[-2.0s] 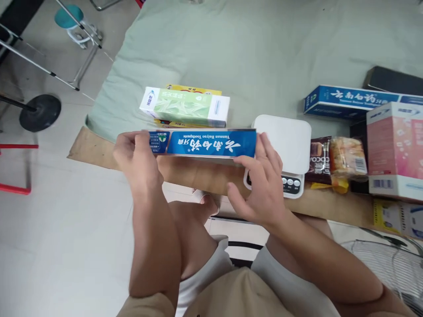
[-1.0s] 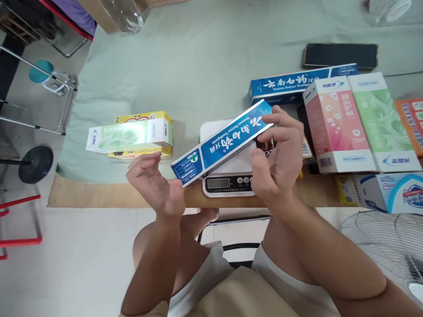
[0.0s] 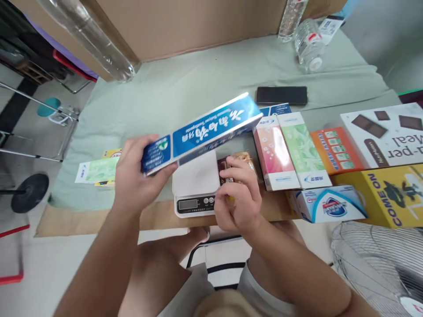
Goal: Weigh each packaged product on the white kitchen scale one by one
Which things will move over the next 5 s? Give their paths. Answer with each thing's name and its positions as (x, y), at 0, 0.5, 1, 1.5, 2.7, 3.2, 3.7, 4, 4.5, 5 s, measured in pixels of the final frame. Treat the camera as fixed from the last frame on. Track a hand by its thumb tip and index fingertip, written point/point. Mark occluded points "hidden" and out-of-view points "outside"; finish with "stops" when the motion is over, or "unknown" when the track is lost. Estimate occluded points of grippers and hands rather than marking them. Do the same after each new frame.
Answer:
blue toothpaste box: (202, 134) (254, 106) (255, 109) (252, 110) (264, 105) stops
green and white toothpaste box: (102, 171) (102, 171) (102, 171) (102, 171) (123, 170) (129, 161) (186, 176) (191, 172) (187, 174) (167, 162)
left hand: (182, 169)/(163, 143) (231, 122)/(227, 103) (228, 110)/(226, 108) (224, 108)/(222, 103) (66, 192)/(77, 179) unknown
right hand: (222, 194)/(215, 196) (253, 193)/(250, 190) (237, 196)/(233, 196) (237, 199)/(229, 195) (149, 208)/(136, 193) (132, 198)/(127, 177) unknown

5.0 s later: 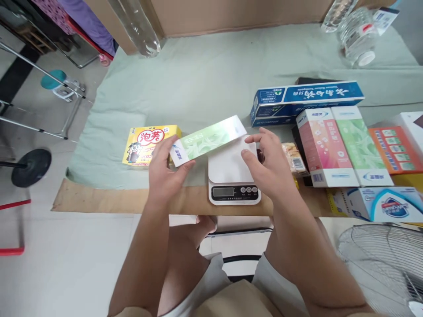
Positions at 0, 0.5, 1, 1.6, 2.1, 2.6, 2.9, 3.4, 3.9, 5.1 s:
green and white toothpaste box: (208, 140) (215, 115) (224, 118) stops
yellow cream puff box: (148, 144) (148, 144) (148, 144) (148, 144) (135, 155) (201, 145) (237, 160) (240, 158) (239, 157) (240, 153)
left hand: (194, 159)/(179, 135) (198, 126)/(195, 105) (206, 128)/(206, 106) unknown
right hand: (243, 152)/(244, 144) (265, 149)/(264, 142) (255, 150)/(253, 143) (175, 185)/(179, 170) (151, 194)/(154, 177) (226, 181)/(224, 158) (244, 194)/(251, 168) (269, 185)/(273, 163) (260, 184)/(264, 165) (262, 179)/(265, 157)

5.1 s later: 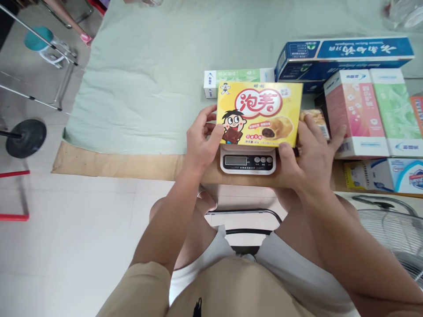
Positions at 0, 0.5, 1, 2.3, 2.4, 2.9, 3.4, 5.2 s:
yellow cream puff box: (258, 114) (143, 90) (92, 138) (63, 148) stops
clear-wrapped pastry: (316, 122) (316, 122) (316, 122) (316, 122) (316, 122) (316, 122) (326, 120) (208, 127)
left hand: (223, 123)/(221, 109) (99, 112)/(105, 110) (10, 194)/(32, 173) (82, 89)/(102, 101) (150, 87)/(166, 97) (313, 148)/(316, 110) (323, 145)/(338, 102) (225, 131)/(215, 100)
right hand: (280, 144)/(285, 122) (189, 109)/(193, 83) (87, 124)/(89, 121) (239, 176)/(243, 182) (267, 182)/(265, 189) (311, 166)/(313, 155) (308, 167)/(319, 150) unknown

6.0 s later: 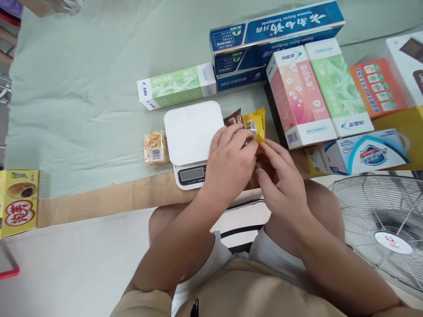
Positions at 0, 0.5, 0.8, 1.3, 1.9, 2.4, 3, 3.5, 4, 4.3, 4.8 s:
clear-wrapped pastry: (155, 148) (155, 148) (155, 148) (155, 148) (155, 148) (107, 146) (136, 154) (148, 146) (148, 150) stops
yellow soap packet: (254, 126) (258, 118) (185, 122) (191, 143) (197, 142) (154, 152) (150, 173) stops
brown cocoa snack packet: (233, 121) (233, 121) (233, 121) (233, 121) (233, 121) (233, 121) (233, 121) (233, 121) (233, 121) (239, 137) (185, 140)
left hand: (252, 150)/(258, 151) (215, 143)/(216, 133) (172, 135)/(176, 132) (148, 135)/(152, 128) (156, 150)/(144, 136) (124, 151)/(98, 134) (144, 156)/(129, 140) (154, 147)/(141, 132) (150, 163)/(145, 160) (192, 154)/(193, 155) (183, 155)/(181, 148)
right hand: (259, 168)/(254, 141) (258, 183)/(266, 150) (212, 152)/(192, 137) (213, 151)/(208, 140) (202, 162)/(194, 150) (166, 164)/(149, 166) (163, 166)/(165, 169) (202, 149)/(197, 153) (239, 138)/(238, 123) (237, 146)/(236, 122) (205, 146)/(189, 132)

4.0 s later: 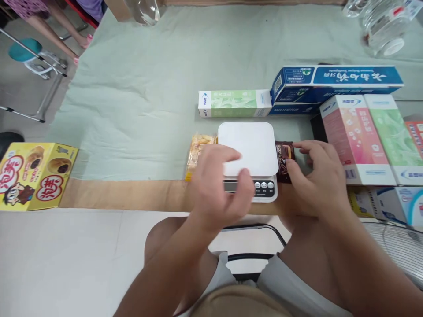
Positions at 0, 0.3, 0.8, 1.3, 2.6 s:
brown cocoa snack packet: (285, 161) (289, 158) (259, 151) (263, 158) (196, 197)
left hand: (236, 167)/(240, 164) (264, 167)/(270, 168) (252, 165)/(258, 159) (261, 171)/(265, 159) (189, 192)/(175, 196)
right hand: (289, 159)/(290, 146) (281, 166)/(287, 144) (265, 161)/(261, 145) (260, 163)/(263, 151) (224, 196)/(229, 194)

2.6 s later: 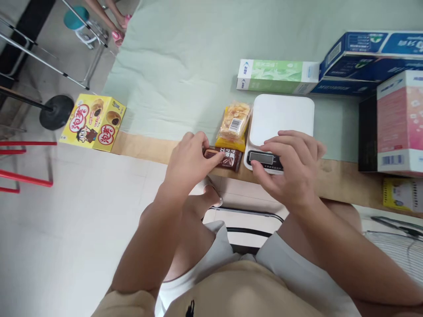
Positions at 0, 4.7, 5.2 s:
brown cocoa snack packet: (223, 158) (214, 160) (214, 160)

